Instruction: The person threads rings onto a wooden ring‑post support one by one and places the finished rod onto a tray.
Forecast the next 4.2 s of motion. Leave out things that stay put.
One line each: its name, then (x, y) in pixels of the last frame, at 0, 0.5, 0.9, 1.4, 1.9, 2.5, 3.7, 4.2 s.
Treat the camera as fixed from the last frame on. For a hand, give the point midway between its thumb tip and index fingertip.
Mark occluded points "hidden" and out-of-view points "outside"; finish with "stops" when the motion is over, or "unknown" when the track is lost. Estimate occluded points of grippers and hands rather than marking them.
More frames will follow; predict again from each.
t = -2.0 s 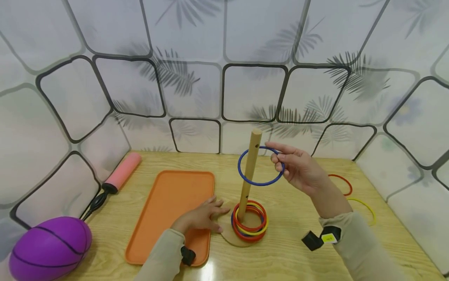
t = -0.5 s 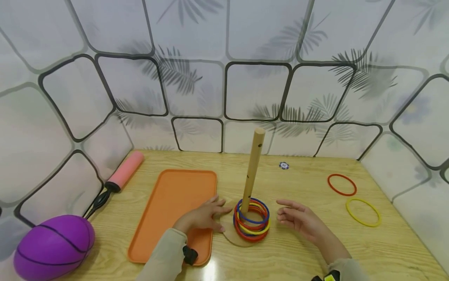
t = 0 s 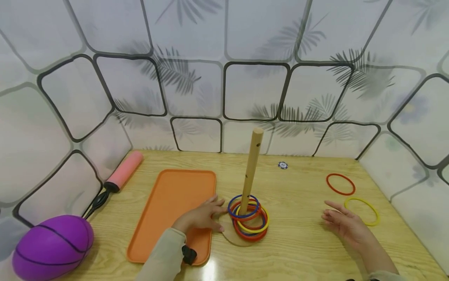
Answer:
yellow plastic ring: (361, 212) (361, 212) (348, 212) (318, 210) (305, 207) (302, 203) (302, 180) (295, 139)
right hand: (327, 207) (351, 209) (338, 215) (311, 217) (299, 218) (306, 200) (315, 166) (308, 131)

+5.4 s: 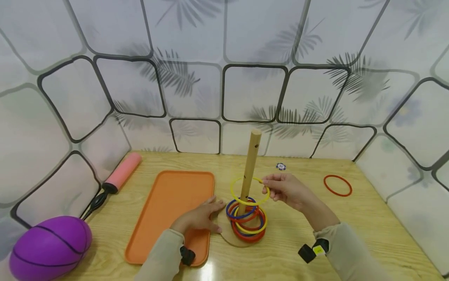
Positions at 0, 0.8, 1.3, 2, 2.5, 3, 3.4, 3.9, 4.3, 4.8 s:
yellow plastic ring: (250, 190) (252, 214) stops
red plastic ring: (337, 185) (337, 185) (337, 185) (337, 185) (337, 184) (333, 187) (326, 189) (327, 188) (326, 189) (315, 188)
right hand: (262, 182) (267, 207) (289, 205) (332, 195) (334, 189) (323, 193) (318, 199) (324, 196) (330, 187) (326, 177)

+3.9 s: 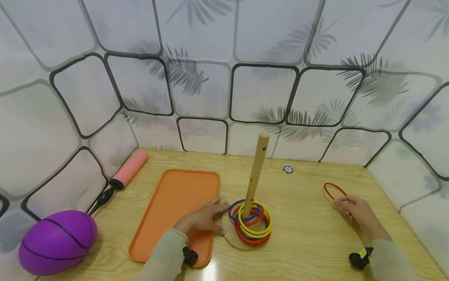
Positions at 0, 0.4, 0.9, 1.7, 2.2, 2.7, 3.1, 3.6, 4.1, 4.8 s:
red plastic ring: (336, 194) (335, 194) (324, 194) (314, 149) (280, 145) (266, 172) (260, 190) (258, 215) (257, 219) (257, 219)
right hand: (333, 202) (340, 193) (336, 183) (328, 138) (296, 132) (279, 159) (272, 177) (269, 203) (281, 210) (263, 186)

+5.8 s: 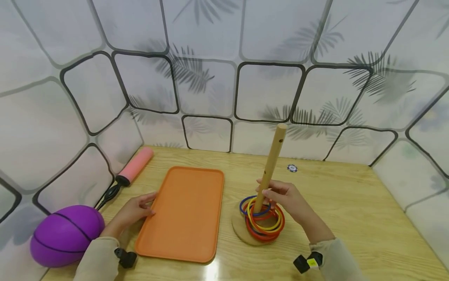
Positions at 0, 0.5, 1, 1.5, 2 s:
blue plastic ring: (255, 207) (273, 202) (278, 199) (266, 201) (260, 201)
yellow plastic ring: (265, 215) (282, 210) (287, 207) (275, 210) (270, 209)
red plastic ring: (267, 216) (285, 212) (291, 210) (279, 212) (272, 211)
wooden ring post with stacked rings: (265, 185) (284, 180) (292, 174) (278, 178) (270, 180)
orange plastic tray: (184, 212) (196, 214) (231, 217) (258, 220) (259, 220)
left hand: (157, 202) (168, 204) (201, 205) (225, 211) (226, 212)
right hand: (259, 186) (278, 182) (286, 177) (273, 180) (269, 177)

